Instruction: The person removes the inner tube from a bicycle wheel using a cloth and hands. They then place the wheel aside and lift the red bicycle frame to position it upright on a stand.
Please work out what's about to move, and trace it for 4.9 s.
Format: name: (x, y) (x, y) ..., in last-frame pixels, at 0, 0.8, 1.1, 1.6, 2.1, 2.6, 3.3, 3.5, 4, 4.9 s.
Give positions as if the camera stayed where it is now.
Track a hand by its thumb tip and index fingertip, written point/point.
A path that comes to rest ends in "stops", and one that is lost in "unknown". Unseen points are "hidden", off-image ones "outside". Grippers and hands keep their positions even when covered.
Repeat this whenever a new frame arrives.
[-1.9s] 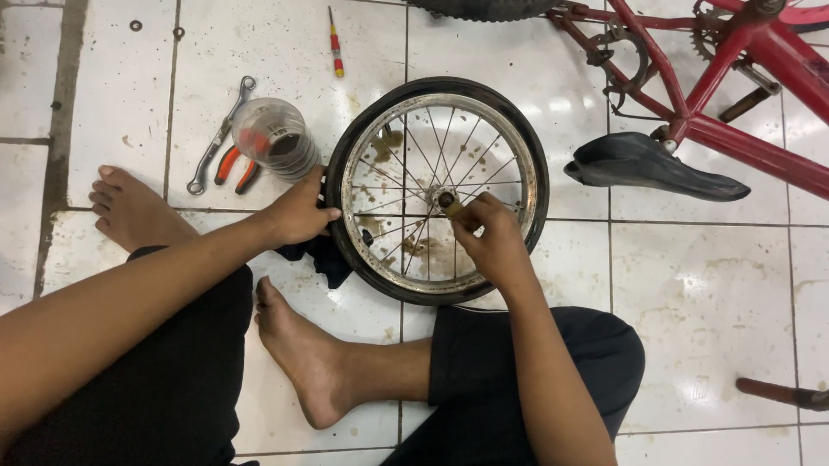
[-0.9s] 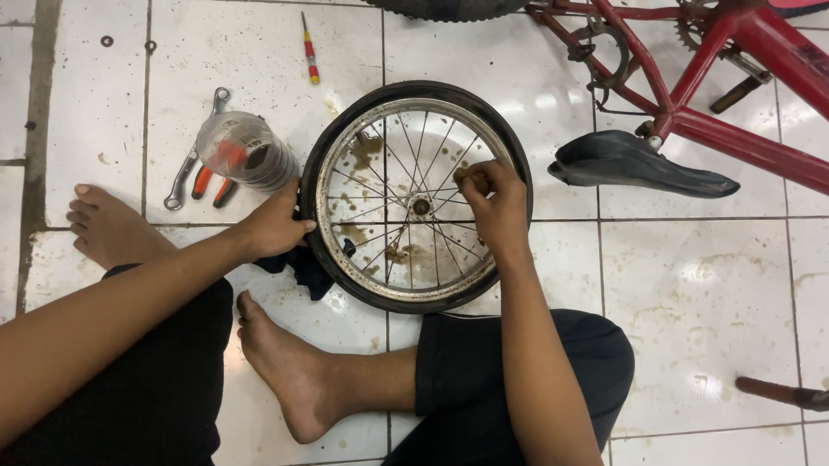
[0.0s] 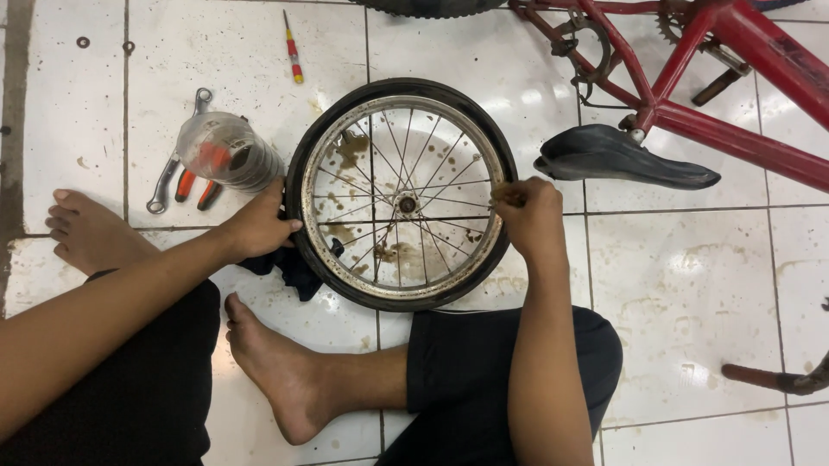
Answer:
small yellow-brown sponge: (506, 194) (507, 207) (491, 233) (488, 248) hidden hidden hidden hidden hidden (447, 206)
right hand: (499, 204)/(496, 196) (496, 218)/(497, 211) (489, 242)/(487, 234) (482, 259)/(479, 254) (444, 288)/(447, 285) (449, 285)/(449, 281) (448, 285)/(445, 283) (469, 266)/(470, 261) (466, 272)/(467, 269) (433, 220)/(429, 212)

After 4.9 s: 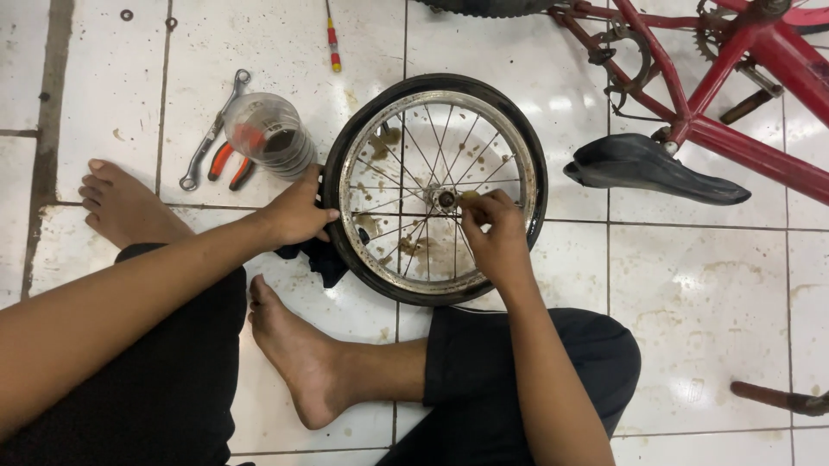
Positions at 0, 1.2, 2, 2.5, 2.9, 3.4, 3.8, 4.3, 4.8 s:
small bicycle wheel with black tire: (435, 190) (448, 184) stops
dark navy cloth: (318, 253) (318, 253) (318, 253) (297, 241) (364, 216) (551, 167) (523, 141) (468, 145) (463, 135)
small yellow-brown sponge: (471, 202) (469, 219) (275, 142) stops
left hand: (339, 210)/(333, 172) (349, 233)/(333, 212) (276, 237)/(288, 199) (294, 234)/(299, 238) (276, 245)/(294, 232) (358, 204)/(331, 178) (371, 212)/(346, 164) stops
right hand: (464, 212)/(460, 204) (456, 222)/(456, 216) (269, 117)/(276, 107) (276, 258)/(288, 191) (365, 216)/(386, 157) (605, 152)/(610, 138) (518, 131)/(555, 102) (393, 136)/(385, 120) (406, 120)/(401, 104)

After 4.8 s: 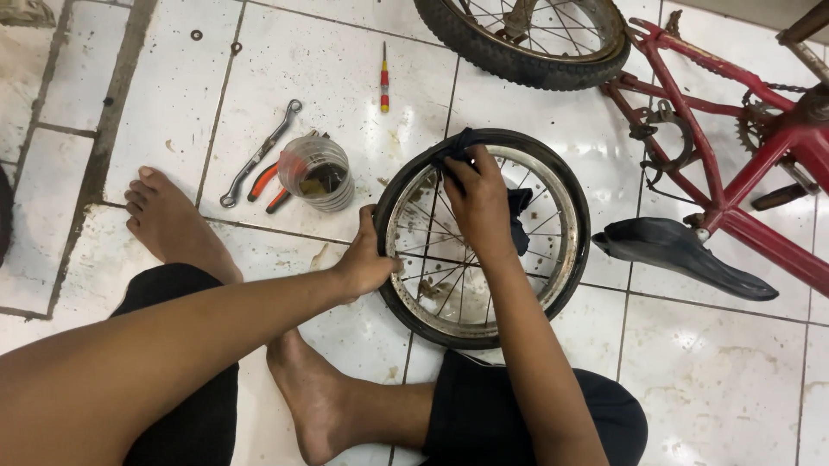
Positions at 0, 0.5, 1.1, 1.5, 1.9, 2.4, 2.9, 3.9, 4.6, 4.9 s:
dark navy cloth: (499, 197) (519, 199) (493, 156) (514, 201) (497, 166) (514, 203) (504, 160) (475, 170) (511, 214) (507, 187)
left hand: (398, 261)/(381, 211) (400, 257)/(385, 208) (402, 262)/(383, 210) (406, 259)/(387, 207) (408, 260)/(389, 207) (408, 259)/(385, 210) (408, 262)/(387, 209) (409, 251)/(394, 201) (411, 246)/(396, 197) (404, 243)/(392, 194)
right hand: (446, 177)/(444, 161) (537, 167)/(546, 160) (476, 168)/(477, 150) (455, 175)/(457, 160) (471, 170)/(475, 156) (539, 166)/(547, 158) (495, 172)/(499, 154) (464, 179)/(468, 164) (445, 191)/(445, 174) (519, 172)/(527, 161)

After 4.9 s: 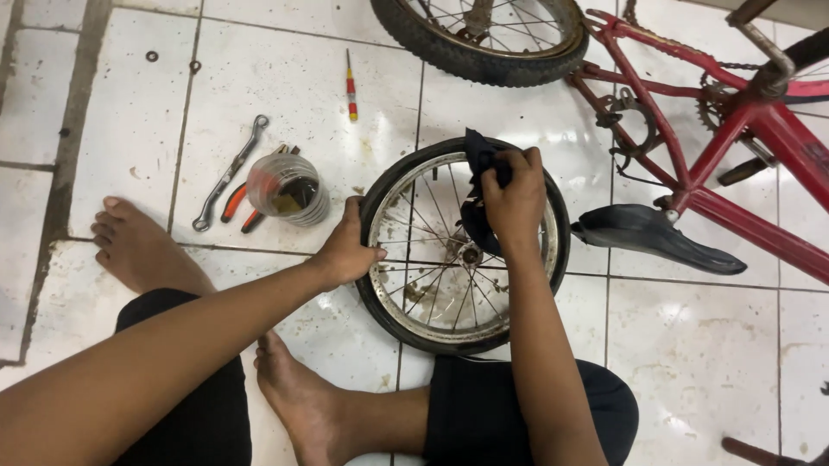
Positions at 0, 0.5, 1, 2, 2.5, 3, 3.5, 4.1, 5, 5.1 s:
dark navy cloth: (482, 188) (469, 160) (470, 174) (450, 212) (454, 214) (518, 168) (408, 183) (420, 192) (411, 195) (408, 199)
left hand: (384, 253)/(368, 204) (392, 252)/(375, 199) (399, 242)/(381, 191) (389, 240)/(376, 189) (394, 236)/(381, 186) (403, 247)/(376, 191) (385, 260)/(371, 235) (382, 257)/(372, 234) (383, 253)/(372, 223) (387, 234)/(375, 215)
right hand: (492, 173)/(498, 161) (463, 176)/(465, 162) (452, 179)/(458, 164) (393, 211)/(396, 200) (391, 214)/(396, 200) (532, 154)/(537, 148) (410, 206)/(412, 191) (399, 216)/(398, 217) (403, 206)/(404, 199) (399, 209)/(402, 202)

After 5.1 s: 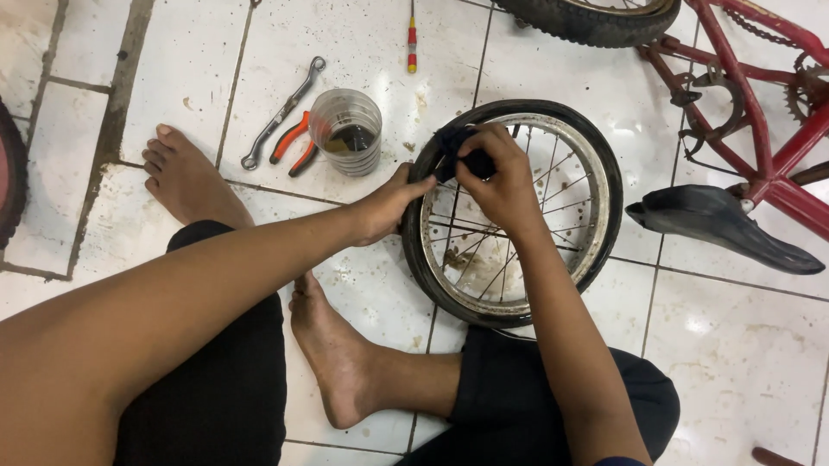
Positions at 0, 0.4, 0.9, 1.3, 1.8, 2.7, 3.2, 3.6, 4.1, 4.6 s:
dark navy cloth: (471, 153) (473, 171) (463, 170) (468, 180) (472, 181) (528, 187) (460, 238) (470, 237) (465, 240) (459, 238)
left hand: (442, 189)/(426, 174) (431, 177)/(431, 177) (416, 164)/(429, 173) (424, 165)/(433, 172) (423, 166)/(430, 170) (420, 168)/(424, 173) (430, 179)/(419, 176) (421, 181)/(405, 175) stops
right hand: (460, 164)/(466, 154) (444, 194)/(442, 176) (439, 178)/(441, 162) (435, 202)/(440, 185) (426, 202)/(429, 194) (520, 192)/(526, 184) (434, 254)/(435, 227) (429, 286)/(430, 273) (428, 288)/(428, 274) (427, 271)/(424, 260)

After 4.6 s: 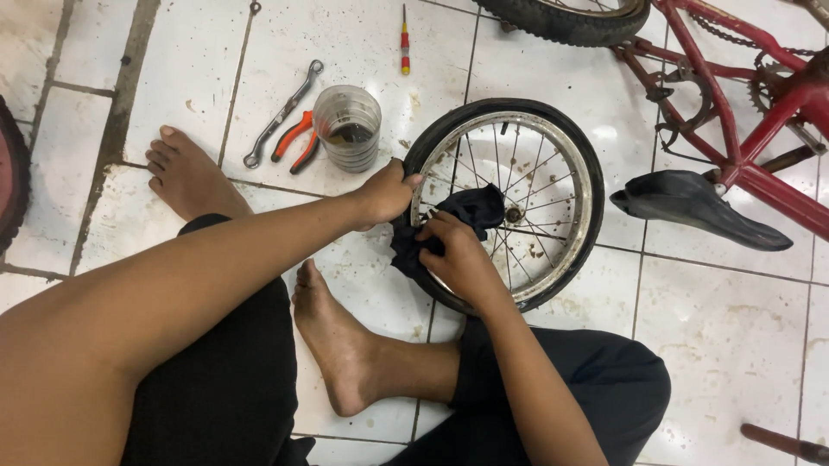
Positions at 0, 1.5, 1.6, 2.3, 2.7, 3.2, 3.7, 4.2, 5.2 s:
small bicycle wheel with black tire: (500, 207) (507, 166) (509, 165) (495, 165) stops
dark navy cloth: (453, 220) (516, 236) (519, 235) (484, 229) (495, 230) (498, 231) (508, 235) (516, 238) (506, 238)
left hand: (417, 171)/(402, 170) (452, 215)/(425, 141) (454, 233)/(441, 164) (413, 245)/(445, 184) (422, 255)/(448, 184) (425, 254)/(444, 187) stops
right hand: (424, 252)/(421, 241) (510, 246)/(520, 230) (514, 247)/(523, 231) (432, 257)/(434, 243) (465, 275)/(468, 256) (473, 276)/(477, 259) (519, 264)/(532, 250) (534, 262)/(547, 250) (500, 273)/(508, 260)

